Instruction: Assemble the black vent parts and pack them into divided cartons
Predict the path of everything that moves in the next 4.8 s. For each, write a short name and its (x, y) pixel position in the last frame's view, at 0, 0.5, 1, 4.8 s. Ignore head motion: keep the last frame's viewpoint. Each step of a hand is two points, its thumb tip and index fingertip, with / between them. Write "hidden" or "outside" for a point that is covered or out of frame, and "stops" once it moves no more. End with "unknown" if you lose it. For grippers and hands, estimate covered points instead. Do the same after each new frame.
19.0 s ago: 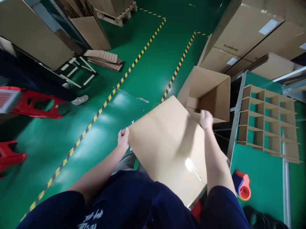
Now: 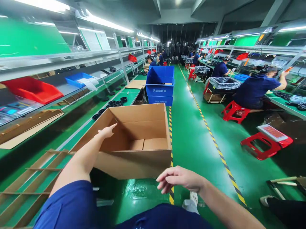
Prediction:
open cardboard carton: (131, 140) (153, 127) (155, 181) (155, 181)
left hand: (116, 131)/(116, 126) (176, 127)/(173, 127) (171, 122)/(165, 124) unknown
right hand: (165, 181)/(158, 183) (201, 124)/(197, 128) (173, 103)/(173, 103) unknown

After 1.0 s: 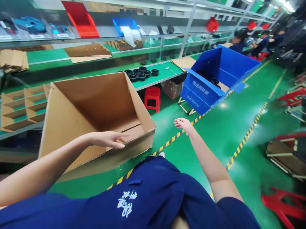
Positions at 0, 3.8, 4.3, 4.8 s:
flat cardboard sheet: (185, 63) (185, 63) (184, 54) (184, 40)

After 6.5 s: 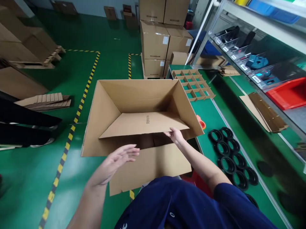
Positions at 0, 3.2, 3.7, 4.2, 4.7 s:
cardboard divider grid: (194, 85) (138, 125) (143, 128) (149, 124) (157, 128)
right hand: (170, 128)/(170, 128) (169, 129)/(169, 128) (170, 131)/(167, 133) (152, 138)/(151, 137) (191, 161)/(189, 160)

